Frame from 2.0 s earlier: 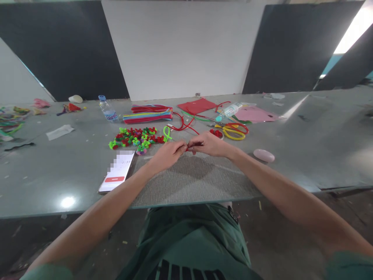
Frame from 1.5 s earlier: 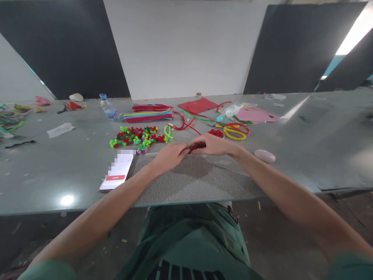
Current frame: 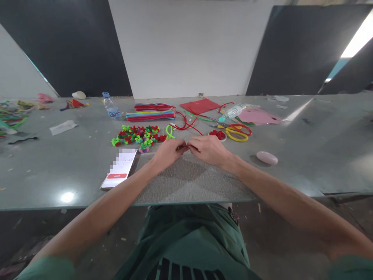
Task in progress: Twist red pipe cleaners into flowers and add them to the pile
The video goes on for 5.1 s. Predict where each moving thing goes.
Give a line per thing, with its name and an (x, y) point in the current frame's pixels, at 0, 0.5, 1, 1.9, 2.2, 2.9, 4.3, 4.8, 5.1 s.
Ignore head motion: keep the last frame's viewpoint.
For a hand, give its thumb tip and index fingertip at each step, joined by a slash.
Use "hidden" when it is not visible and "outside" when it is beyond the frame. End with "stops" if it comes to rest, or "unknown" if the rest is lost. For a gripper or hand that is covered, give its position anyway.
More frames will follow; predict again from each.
small twisted red pipe cleaner: (185, 146) (187, 139) (193, 141) (186, 134) (194, 146) (185, 135) (194, 144) (193, 149) (191, 146)
left hand: (186, 148)/(185, 152) (187, 139)/(185, 147) (191, 143)/(190, 148) (183, 134)/(182, 142) (191, 149)/(192, 151) (182, 136)/(182, 142) (190, 145)/(192, 148) (186, 150)/(187, 151) (183, 147)/(185, 148)
right hand: (191, 147)/(191, 151) (192, 141)/(190, 145) (194, 138)/(195, 142) (189, 137)/(190, 142) (192, 146)/(196, 149) (187, 139)/(190, 140) (194, 148)/(196, 150) (191, 149)/(194, 153) (190, 146)/(193, 149)

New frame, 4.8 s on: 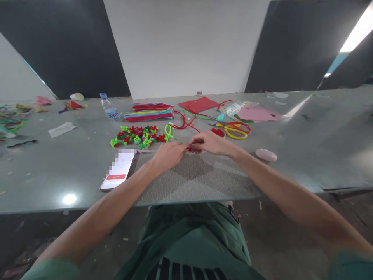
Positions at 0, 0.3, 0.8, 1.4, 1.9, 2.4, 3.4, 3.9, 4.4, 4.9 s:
small twisted red pipe cleaner: (192, 148) (190, 145) (188, 141) (190, 141) (189, 144) (190, 142) (192, 140) (192, 142) stops
right hand: (189, 148)/(193, 152) (188, 144)/(191, 148) (189, 144)/(190, 144) (192, 144)/(190, 145) (191, 145)/(191, 149) (193, 143)/(193, 147) (191, 143)/(193, 143) (191, 144)/(193, 146) (192, 145)/(189, 139) (195, 146)/(192, 144)

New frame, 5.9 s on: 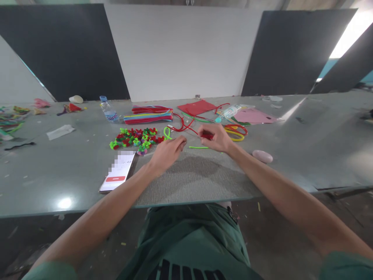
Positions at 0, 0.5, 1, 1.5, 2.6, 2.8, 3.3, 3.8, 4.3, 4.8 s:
small twisted red pipe cleaner: (207, 135) (218, 126) (214, 130) hidden hidden hidden hidden hidden hidden hidden
long red pipe cleaner: (191, 129) (191, 129) (191, 129) (191, 129) (192, 122) (182, 130) (169, 148) (175, 157) (174, 156) (179, 135)
red pipe cleaner coil: hidden hidden hidden hidden hidden hidden hidden hidden (211, 132) (198, 130)
left hand: (182, 143)/(185, 147) (191, 156)/(193, 158) (189, 157)/(191, 159) (169, 149)/(180, 142) (182, 153)/(185, 143) (176, 133)/(168, 118) (149, 120)/(152, 119) (167, 125)/(166, 132) (168, 125)/(167, 133) (176, 135)/(179, 136)
right hand: (203, 140)/(203, 139) (213, 130)/(215, 131) (218, 128)/(214, 127) (202, 133)/(200, 133) (202, 128)/(193, 128) (194, 138)/(183, 138) (187, 159)/(186, 162) (210, 129)/(212, 128) (209, 134)/(209, 134) (196, 132)/(195, 132)

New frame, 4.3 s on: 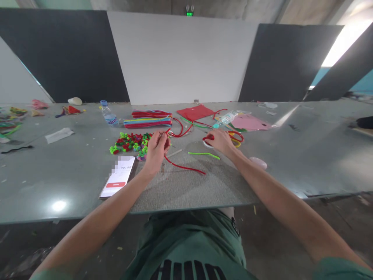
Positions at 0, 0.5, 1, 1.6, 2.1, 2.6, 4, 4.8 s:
long red pipe cleaner: (174, 165) (179, 145) (182, 144) (182, 145) (181, 149) (180, 148) (182, 144) (183, 145)
red pipe cleaner coil: (209, 138) (197, 138) (193, 142) (189, 144) (187, 148) (185, 147) hidden hidden
left hand: (168, 133)/(168, 140) (176, 142)/(179, 144) (179, 145)/(183, 147) (180, 148)/(183, 148) (178, 149)/(185, 147) (183, 150)/(184, 151) (180, 147)/(182, 149) (181, 148)/(183, 150)
right hand: (207, 139)/(207, 140) (196, 139)/(194, 140) (193, 144)/(191, 146) (189, 147)/(188, 147) (187, 150)/(187, 151) (187, 148)/(186, 150) (213, 129)/(209, 130) unknown

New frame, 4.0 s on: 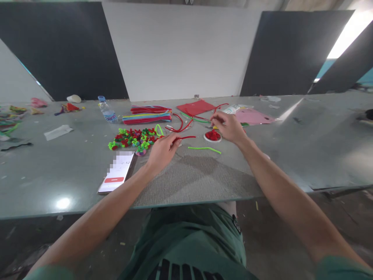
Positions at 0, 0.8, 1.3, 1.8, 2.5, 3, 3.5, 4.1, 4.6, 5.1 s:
red pipe cleaner coil: hidden hidden (216, 123) (202, 133) (199, 135) (196, 135) (189, 143) (189, 140) (187, 141) (183, 141)

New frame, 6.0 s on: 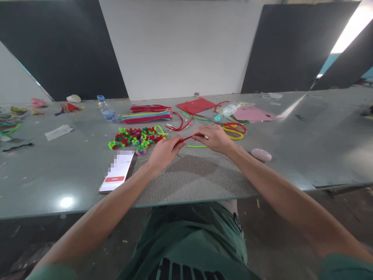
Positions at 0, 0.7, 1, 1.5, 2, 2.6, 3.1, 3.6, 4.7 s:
long red pipe cleaner: (183, 140) (182, 140) (182, 140) (183, 139) (183, 139) (184, 140) (184, 146) (184, 148) (185, 144)
red pipe cleaner coil: hidden hidden hidden (213, 133) (199, 136) (195, 139) (190, 144) (187, 147) (180, 147)
left hand: (183, 143)/(182, 148) (181, 143)/(182, 147) (182, 143)/(182, 148) (182, 142)/(181, 147) (181, 141)/(181, 146) (181, 142)/(183, 147) (183, 147)/(183, 151) (186, 151)/(185, 152) (186, 146)/(185, 151)

